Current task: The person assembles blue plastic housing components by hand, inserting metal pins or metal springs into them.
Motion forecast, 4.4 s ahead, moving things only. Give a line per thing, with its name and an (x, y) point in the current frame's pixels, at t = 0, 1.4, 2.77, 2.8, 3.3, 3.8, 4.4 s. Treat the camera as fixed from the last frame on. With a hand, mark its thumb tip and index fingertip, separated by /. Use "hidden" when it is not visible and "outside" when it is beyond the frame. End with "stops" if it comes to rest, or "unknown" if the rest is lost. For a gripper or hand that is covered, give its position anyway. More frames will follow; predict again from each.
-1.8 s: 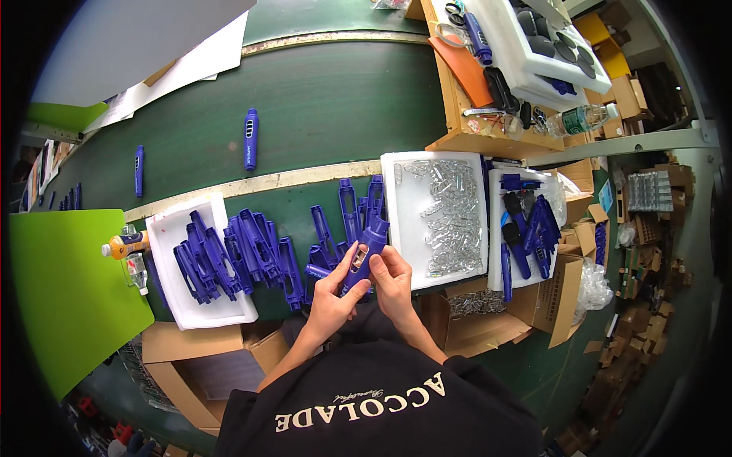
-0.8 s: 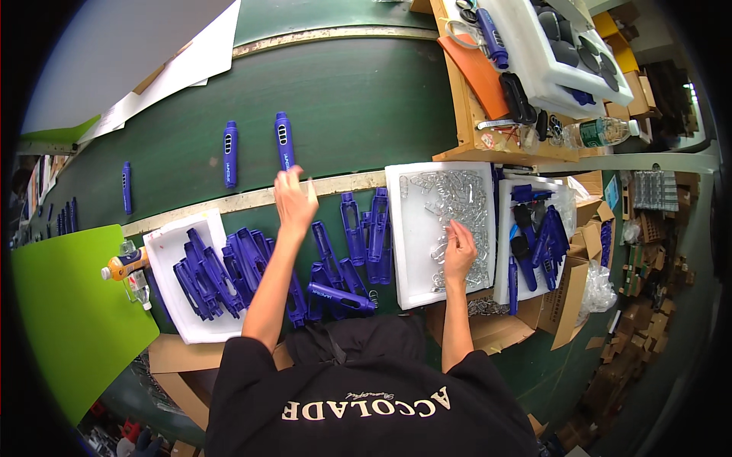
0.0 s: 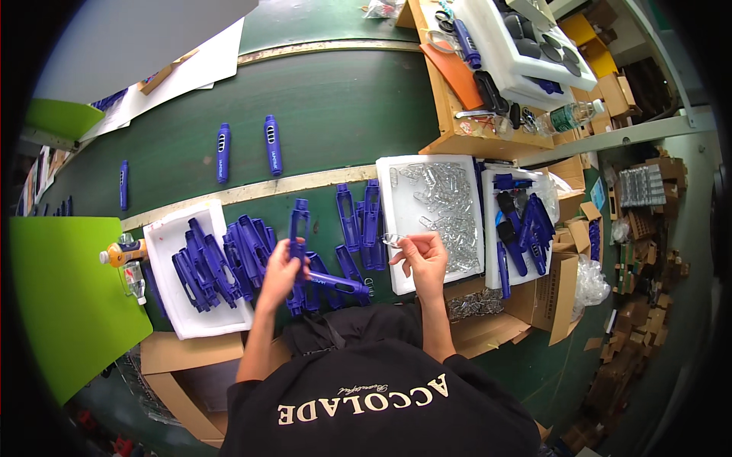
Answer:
blue plastic housing: (299, 234) (370, 251) (313, 198) (310, 188) (292, 110) (270, 142) (270, 142)
blue plastic housing: (347, 217) (347, 217) (347, 217) (347, 217) (347, 217) (339, 209) (368, 247)
small shiny oval insert: hidden hidden hidden hidden (432, 228) (406, 250) (378, 254)
left hand: (300, 260)/(301, 241) (371, 258)/(373, 243) (332, 232)/(317, 221) (321, 220)/(307, 214) (306, 147)/(285, 141) (335, 218)/(328, 214) (389, 271)/(376, 255)
right hand: (405, 240)/(405, 232) (380, 242)/(375, 235) (381, 232)/(381, 223) (394, 228)/(401, 218) (429, 229)/(432, 223) (405, 250)/(406, 248) (388, 254)/(383, 241)

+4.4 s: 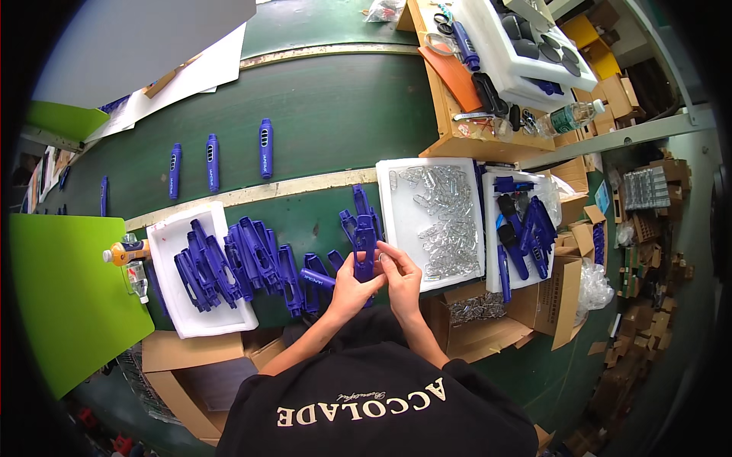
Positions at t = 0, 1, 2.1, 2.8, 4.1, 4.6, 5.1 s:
blue plastic housing: (365, 248) (376, 251) (387, 256) (369, 255) (280, 141) stops
blue plastic housing: (349, 228) (349, 228) (349, 228) (349, 228) (351, 232) (343, 239) (358, 252)
small shiny oval insert: hidden hidden hidden hidden (410, 234) (375, 250) (359, 257)
left hand: (386, 273)/(374, 257) (374, 261)/(379, 269) (381, 268)/(386, 263) (376, 284)/(362, 244) (355, 243)/(342, 240) (336, 241)/(341, 236) (358, 270)/(357, 260)
right hand: (386, 255)/(381, 242) (377, 253)/(387, 243) (389, 253)/(387, 244) (376, 259)/(372, 248) (419, 236)/(420, 228) (388, 242)/(384, 235) (363, 248)/(364, 243)

